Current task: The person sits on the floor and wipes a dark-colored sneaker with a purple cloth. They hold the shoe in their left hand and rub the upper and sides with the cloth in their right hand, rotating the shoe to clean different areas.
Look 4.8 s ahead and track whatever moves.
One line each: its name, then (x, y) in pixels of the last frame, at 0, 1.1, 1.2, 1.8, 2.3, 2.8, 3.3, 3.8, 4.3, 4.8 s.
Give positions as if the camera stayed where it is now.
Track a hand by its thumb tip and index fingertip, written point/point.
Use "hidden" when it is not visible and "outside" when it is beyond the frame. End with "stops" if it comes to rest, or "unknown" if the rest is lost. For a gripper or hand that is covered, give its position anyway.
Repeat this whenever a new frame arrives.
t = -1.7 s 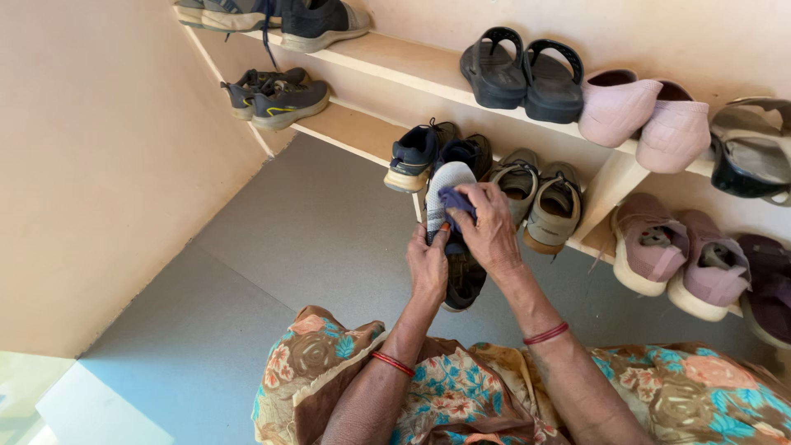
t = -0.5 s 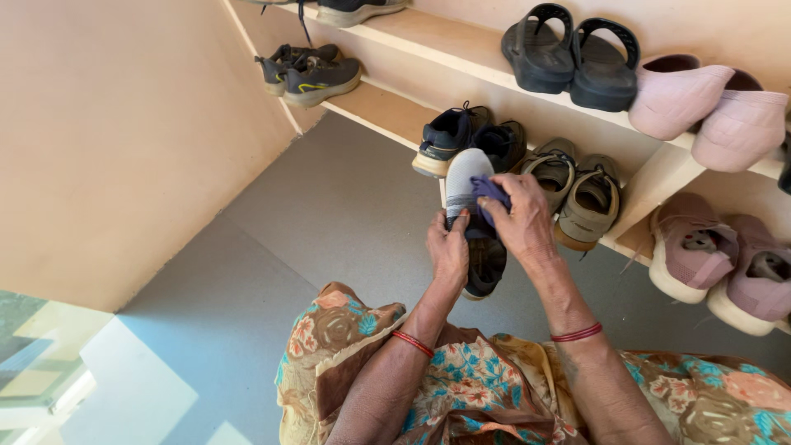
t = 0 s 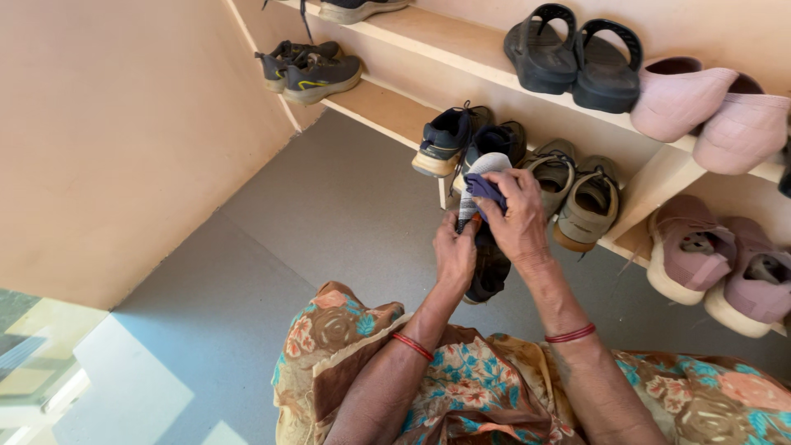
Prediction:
dark sneaker with grey toe: (481, 230) (489, 227) (486, 227) (482, 226) (490, 225) (476, 214) (464, 210) (458, 206) (434, 196) (418, 197)
purple cloth: (483, 190) (522, 179) (531, 179) (499, 180) (526, 176) (503, 185) (493, 198) (509, 207) (496, 218) (489, 222)
left hand: (471, 220)/(468, 214) (478, 221)/(472, 218) (475, 221)/(469, 218) (476, 225)/(470, 212) (480, 221)/(477, 222) (463, 212)/(463, 209) (451, 207)/(451, 206) (442, 202)/(441, 200) (414, 197)/(415, 190) (393, 194)/(397, 189)
right hand: (477, 199)/(488, 179) (520, 170)/(531, 163) (527, 170)/(542, 163) (493, 186)/(502, 172) (521, 173)/(534, 164) (496, 184)/(510, 172) (487, 199)/(496, 187) (509, 192)/(518, 185) (484, 210)/(483, 198) (475, 219)/(475, 203)

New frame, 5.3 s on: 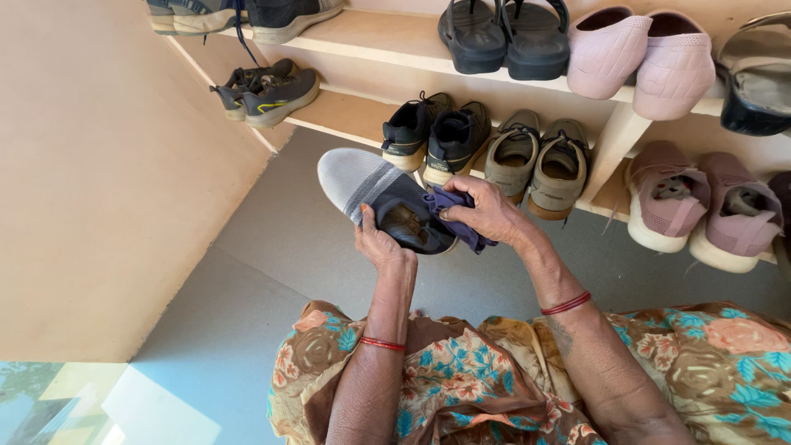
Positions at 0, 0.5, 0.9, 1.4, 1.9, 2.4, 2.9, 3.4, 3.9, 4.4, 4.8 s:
dark sneaker with grey toe: (387, 201) (376, 203) (397, 202) (446, 216) (445, 210) (442, 208) (443, 213) (450, 211) (444, 210) (444, 210) (461, 214)
purple cloth: (456, 214) (454, 216) (458, 206) (465, 178) (475, 168) (486, 162) (502, 186) (498, 190) (493, 175) (464, 178) (485, 168)
left hand: (366, 208)/(369, 203) (353, 209)/(359, 204) (376, 204)/(384, 199) (437, 215)/(435, 214) (438, 220)/(427, 208) (440, 228)/(428, 207) (441, 229)/(430, 206) (437, 215)/(428, 201) (437, 223)/(429, 205) (433, 208)/(430, 208) (424, 203)/(444, 198)
right hand: (444, 215)/(443, 195) (442, 217)/(443, 203) (442, 194)/(448, 174) (450, 171)/(464, 155) (467, 164)/(479, 152) (477, 163)/(487, 154) (494, 162)/(496, 155) (495, 162)/(494, 152) (488, 150)/(487, 146) (456, 175)/(470, 162) (472, 173)/(477, 163)

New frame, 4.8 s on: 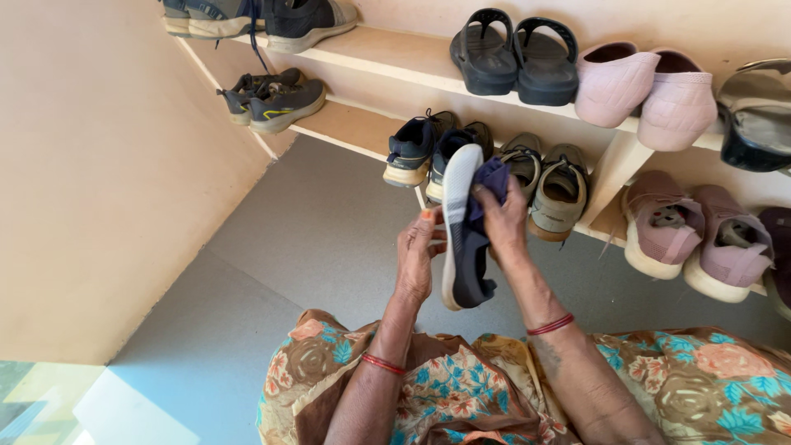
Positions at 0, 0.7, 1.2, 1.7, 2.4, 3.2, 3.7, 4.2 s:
dark sneaker with grey toe: (465, 227) (456, 232) (463, 233) (471, 238) (457, 236) (454, 232) (428, 213) (414, 206)
purple cloth: (489, 184) (461, 186) (467, 184) (483, 180) (457, 194) (452, 197) (432, 208) (436, 240)
left hand: (430, 216)/(448, 211) (446, 222)/(446, 225) (459, 229)/(440, 212) (470, 235)/(442, 215) (456, 228)/(429, 216) (439, 221)/(439, 212) (415, 210)/(411, 190) (403, 206)/(383, 201)
right hand: (477, 189)/(482, 179) (457, 192)/(463, 175) (462, 190)/(464, 176) (477, 174)/(485, 168) (450, 196)/(457, 189) (443, 194)/(451, 185) (428, 214)/(434, 203) (430, 236)/(435, 224)

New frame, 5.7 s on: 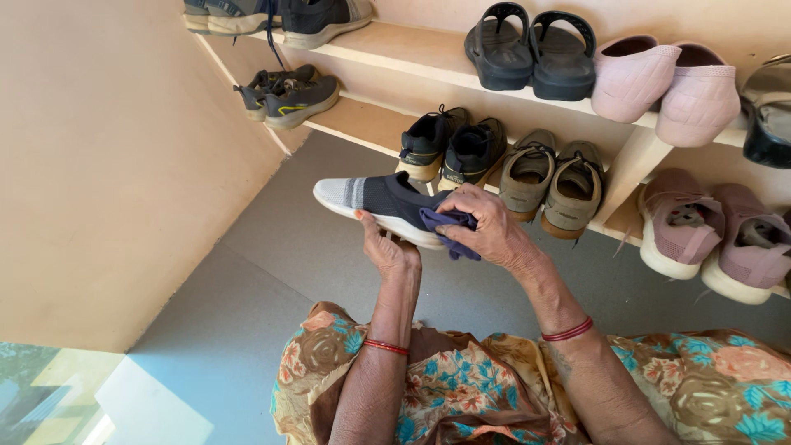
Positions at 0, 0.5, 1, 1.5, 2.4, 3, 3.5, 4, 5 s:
dark sneaker with grey toe: (389, 206) (384, 211) (380, 210) (379, 212) (423, 206) (466, 228) (470, 232) (477, 237) (477, 240)
purple cloth: (450, 226) (469, 225) (431, 227) (425, 228) (453, 211) (501, 174) (504, 171) (509, 164) (488, 167)
left hand: (358, 213)/(377, 204) (355, 231)/(370, 212) (350, 222)/(366, 207) (350, 226)/(370, 204) (389, 198)/(423, 192) (438, 216)/(474, 221) (448, 218)/(477, 226) (459, 223)/(481, 233) (458, 220)/(475, 226)
right hand: (441, 231)/(443, 216) (456, 219)/(459, 203) (429, 238)/(427, 223) (416, 243)/(416, 227) (445, 209)/(449, 199) (494, 162)/(500, 150) (499, 163)/(509, 147) (502, 157)/(514, 139) (486, 178)/(502, 146)

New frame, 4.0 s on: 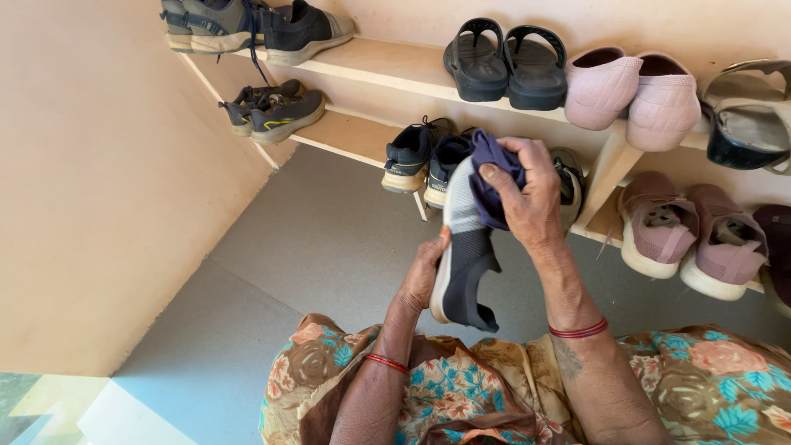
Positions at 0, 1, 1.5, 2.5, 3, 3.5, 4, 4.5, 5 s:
dark sneaker with grey toe: (466, 245) (466, 248) (462, 239) (454, 233) (452, 234) (458, 237) (457, 238) (464, 240) (467, 240)
purple cloth: (492, 173) (472, 177) (466, 181) (456, 193) (454, 201) (456, 192) (453, 197) (474, 177) (487, 173)
left hand: (447, 232)/(469, 241) (446, 228)/(464, 234) (442, 225)/(448, 212) (432, 223)/(453, 231) (428, 224)/(450, 227) (437, 227)/(451, 228) (438, 226)/(444, 212) (446, 233)/(456, 221) (441, 232)/(457, 221)
right hand: (485, 167)/(496, 150) (471, 187)/(485, 156) (457, 197)/(468, 163) (446, 209)/(441, 184) (454, 214)/(445, 186) (452, 211)/(440, 182) (450, 211)/(443, 185) (469, 190)/(466, 161) (481, 180)/(483, 147)

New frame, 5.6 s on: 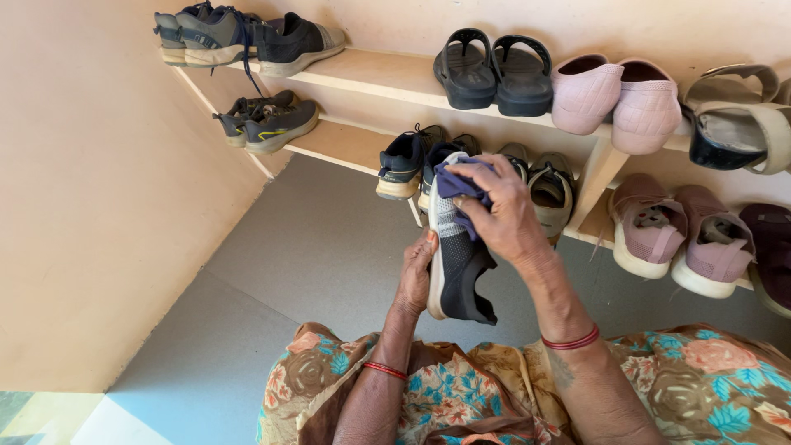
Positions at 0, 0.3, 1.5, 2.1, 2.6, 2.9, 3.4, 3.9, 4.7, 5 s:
dark sneaker with grey toe: (457, 244) (443, 233) (440, 231) (453, 240) (453, 238) (446, 236) (448, 238) (457, 243) (466, 248) (463, 246)
purple cloth: (460, 187) (462, 227) (460, 198) (471, 179) (473, 185) (468, 202) (475, 192) (481, 189) (472, 189) (468, 190)
left hand: (432, 233)/(451, 231) (418, 229)/(437, 226) (413, 228)/(434, 227) (424, 232)/(450, 235) (422, 231)/(452, 234) (413, 230)/(445, 235) (417, 232)/(448, 234) (427, 232)/(458, 239) (447, 238)/(462, 242) (447, 237)/(457, 227)
right hand: (458, 202)/(451, 169) (458, 230)/(447, 215) (459, 205)/(451, 181) (470, 193)/(468, 162) (466, 194)/(468, 165) (465, 205)/(461, 186) (474, 195)/(474, 174) (481, 190)/(481, 168) (474, 195)/(471, 171) (463, 199)/(463, 177)

